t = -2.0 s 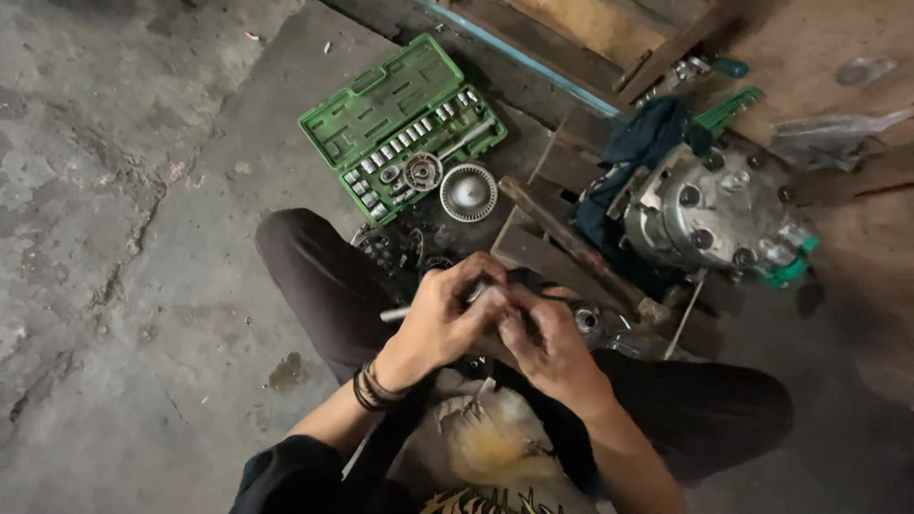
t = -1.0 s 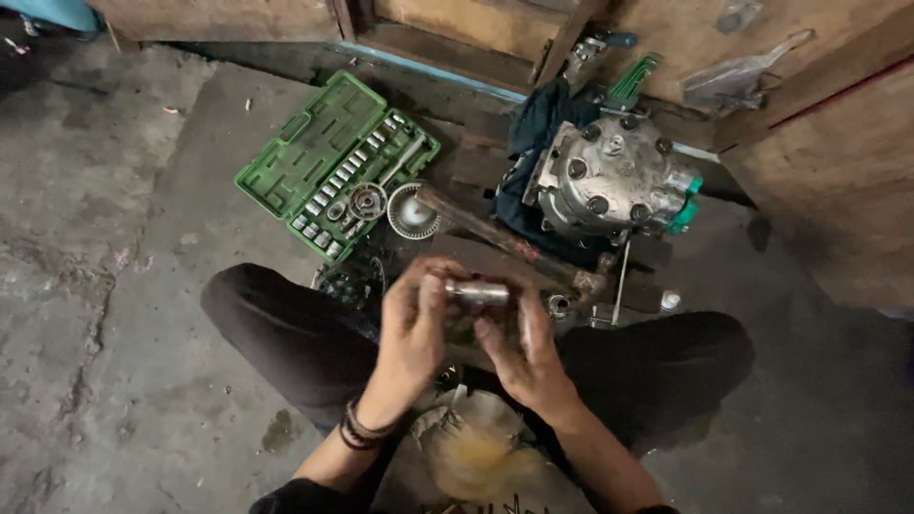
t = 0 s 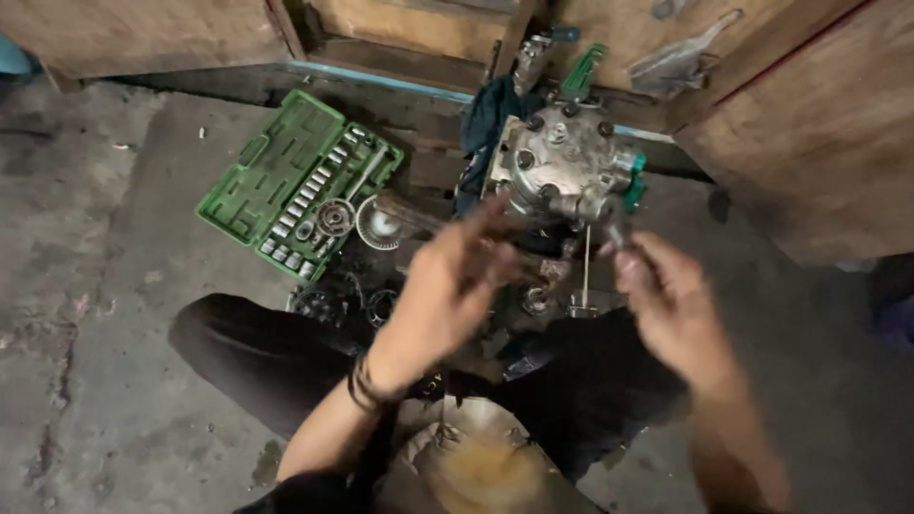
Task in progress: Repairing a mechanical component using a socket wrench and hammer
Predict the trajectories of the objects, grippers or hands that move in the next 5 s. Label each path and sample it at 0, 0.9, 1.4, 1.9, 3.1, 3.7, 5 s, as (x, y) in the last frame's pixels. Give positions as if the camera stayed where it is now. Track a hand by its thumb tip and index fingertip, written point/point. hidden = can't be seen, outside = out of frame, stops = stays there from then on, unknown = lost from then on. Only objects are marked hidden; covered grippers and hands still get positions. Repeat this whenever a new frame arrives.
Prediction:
long steel socket wrench: (626, 250) (615, 229) (660, 218) (634, 95) (475, 245) (636, 260) (575, 57)
left hand: (514, 264)/(513, 198) (546, 201)/(547, 176) (548, 197)/(550, 171) (549, 199)/(557, 162) (554, 206)/(552, 177) (547, 205)/(551, 165) (553, 199)/(548, 163)
right hand: (616, 282)/(626, 246) (592, 224)/(587, 215) (692, 254)/(679, 251) (681, 91)/(653, 72) (333, 342)/(380, 328) (681, 313)/(699, 310) (591, 1)/outside

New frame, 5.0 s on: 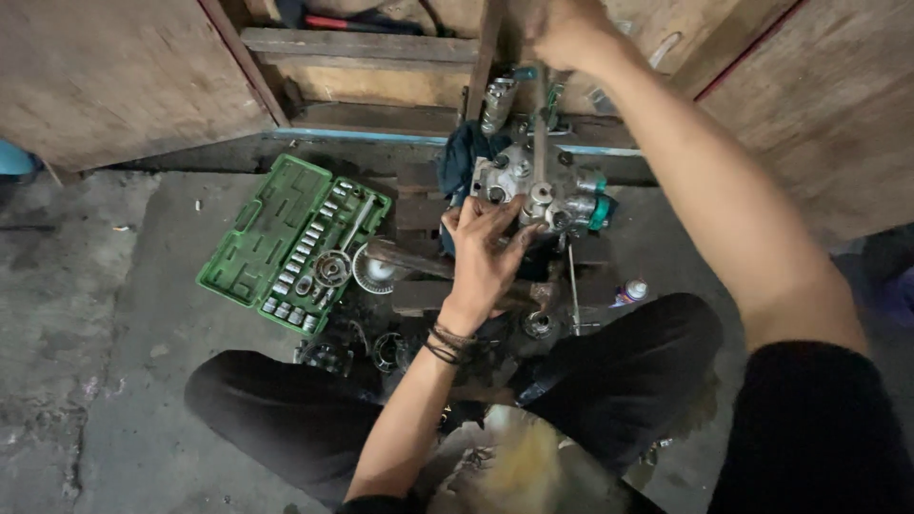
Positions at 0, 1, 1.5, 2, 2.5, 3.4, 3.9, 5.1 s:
long steel socket wrench: (541, 103) (529, 317) (648, 250) (569, 121) (441, 153) (588, 317) (643, 180) (425, 230)
left hand: (541, 234)/(531, 202) (539, 229)/(535, 201) (550, 232)/(531, 203) (541, 236)/(533, 206) (539, 241)/(531, 212) (545, 243)/(540, 209) (539, 235)/(530, 205) (534, 234)/(512, 222)
right hand: (549, 50)/(547, 44) (500, 425)/(497, 404) (726, 257)/(719, 270) (572, 63)/(577, 60) (394, 119)/(394, 118) (596, 411)/(590, 405) (680, 194)/(674, 169) (375, 253)/(369, 238)

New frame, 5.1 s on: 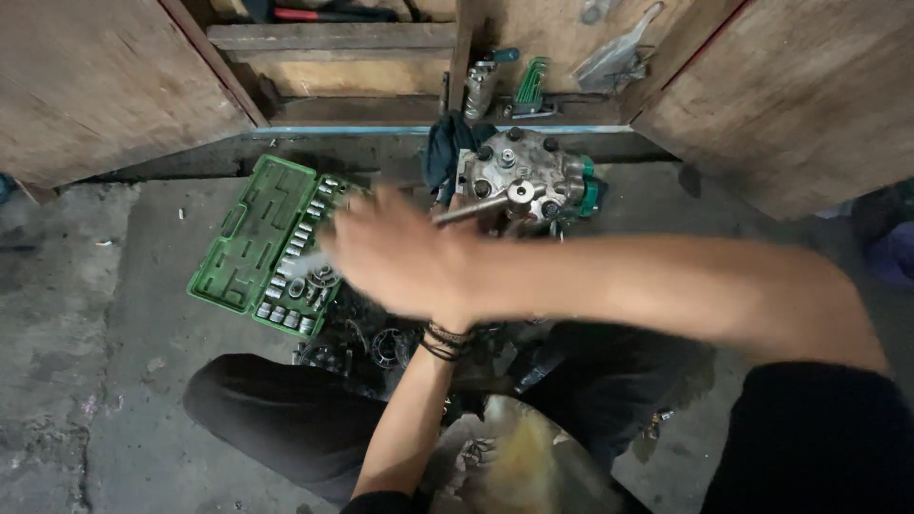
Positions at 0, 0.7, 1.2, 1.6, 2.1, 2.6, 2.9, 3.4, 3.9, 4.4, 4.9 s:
long steel socket wrench: (407, 228) (586, 297) (615, 135) (483, 101) (403, 200) (496, 311) (586, 301) (638, 224) (608, 125) (537, 97) (462, 115)
left hand: (520, 224)/(497, 214) (529, 228)/(523, 196) (526, 224)/(514, 195) (527, 224)/(513, 193) (526, 221)/(511, 214) (520, 219)/(516, 198) (527, 231)/(523, 197) (526, 221)/(512, 191) (527, 222)/(509, 192) (531, 225)/(512, 194) (528, 227)/(515, 198)
right hand: (357, 257)/(350, 241) (608, 380)/(603, 371) (647, 135)/(624, 118) (512, 87)/(473, 76) (394, 205)/(369, 183) (492, 339)/(483, 326) (615, 331)/(580, 326) (653, 249)/(645, 228) (632, 131)/(609, 120) (570, 95)/(534, 81) (466, 135)/(449, 108)

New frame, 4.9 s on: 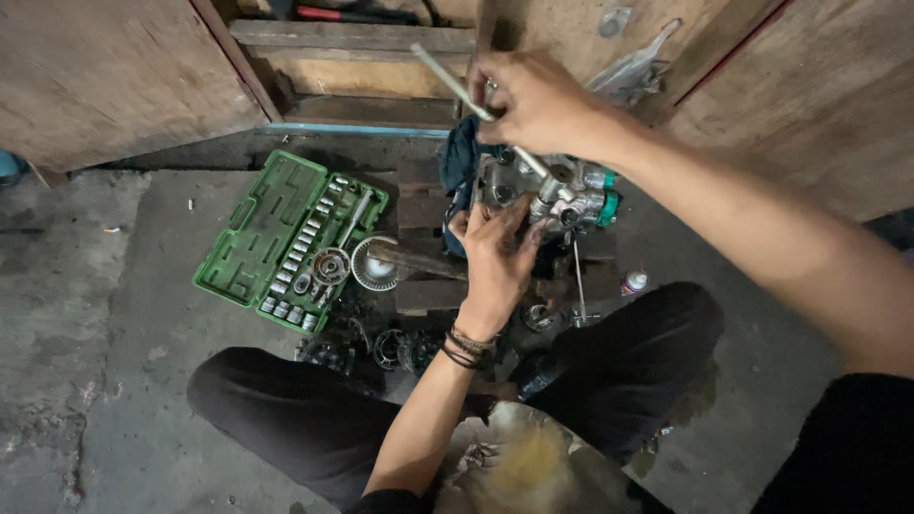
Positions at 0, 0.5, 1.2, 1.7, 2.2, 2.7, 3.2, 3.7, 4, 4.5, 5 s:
long steel socket wrench: (488, 117) (418, 198) (570, 318) (617, 290) (676, 277) (620, 282) (604, 295) (643, 222) (620, 139) (516, 105) (491, 101)
left hand: (548, 232)/(536, 202) (532, 225)/(525, 228) (546, 221)/(537, 197) (552, 223)/(538, 194) (542, 232)/(544, 197) (535, 233)/(529, 193) (527, 223)/(533, 195) (520, 225)/(522, 194) (523, 227)/(525, 192) (527, 228)/(524, 200) (537, 223)/(534, 191)
right hand: (491, 137)/(476, 109) (450, 209)/(430, 185) (591, 323)/(556, 305) (598, 301)/(587, 253) (653, 290)/(655, 241) (613, 289)/(601, 246) (592, 309)/(566, 267) (646, 228)/(620, 185) (640, 147)/(596, 130) (527, 113)/(500, 121) (524, 123)/(499, 128)

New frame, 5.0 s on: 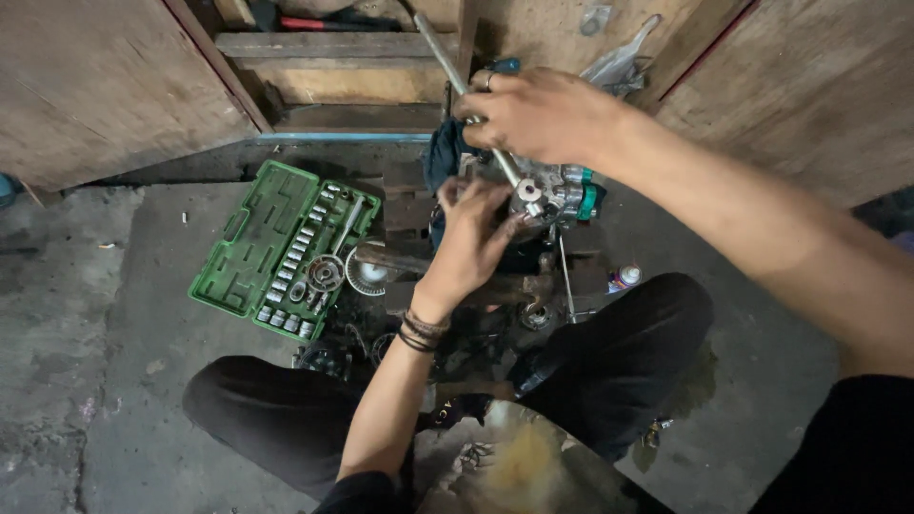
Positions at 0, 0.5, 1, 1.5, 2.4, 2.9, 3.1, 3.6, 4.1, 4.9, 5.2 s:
long steel socket wrench: (474, 106) (472, 111) (426, 163) (489, 304) (614, 260) (610, 135) (603, 142) (623, 142) (649, 218) (639, 256) (655, 233)
left hand: (525, 224)/(521, 192) (516, 225)/(520, 196) (520, 220)/(518, 214) (512, 219)/(512, 220) (534, 211)/(524, 208) (531, 212)/(528, 204) (525, 209)/(530, 199) (510, 194)/(512, 141) (519, 211)/(537, 181) (555, 220)/(549, 198) (553, 216)/(543, 199)
right hand: (508, 126)/(484, 132) (469, 165)/(489, 98) (491, 186)/(494, 171) (519, 223)/(511, 229) (573, 253)/(557, 206) (546, 208)/(553, 173) (524, 212)/(540, 172) (528, 170)/(528, 140) (547, 193)/(554, 161) (613, 255)/(613, 254) (706, 271)/(689, 273)

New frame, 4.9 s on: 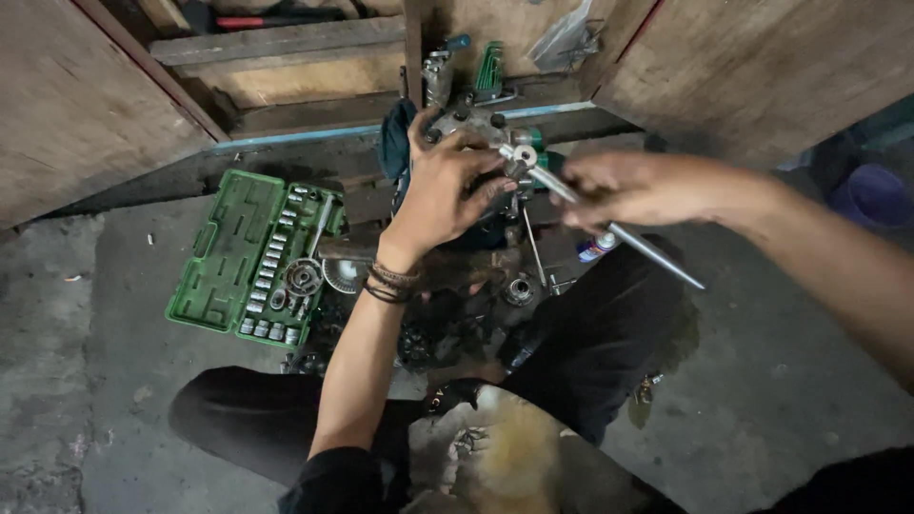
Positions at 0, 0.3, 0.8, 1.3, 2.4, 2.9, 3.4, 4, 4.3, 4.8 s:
long steel socket wrench: (600, 217) (615, 193) (544, 76) (425, 101) (622, 200) (511, 62) (411, 177) (579, 238) (625, 180) (592, 94)
left hand: (513, 191)/(505, 170) (511, 187)/(500, 171) (513, 186)/(505, 156) (519, 187)/(499, 166) (531, 184)/(499, 182) (522, 182)/(506, 158) (519, 188)/(511, 163) (521, 180)/(509, 161) stops
right hand: (575, 220)/(576, 219) (670, 225)/(655, 229) (583, 58)/(559, 38) (370, 82)/(374, 50) (707, 211)/(676, 212) (500, 23)/(516, 37) (361, 190)/(362, 196) (623, 344)/(614, 338) (688, 209)/(673, 188) (623, 91)/(619, 63)

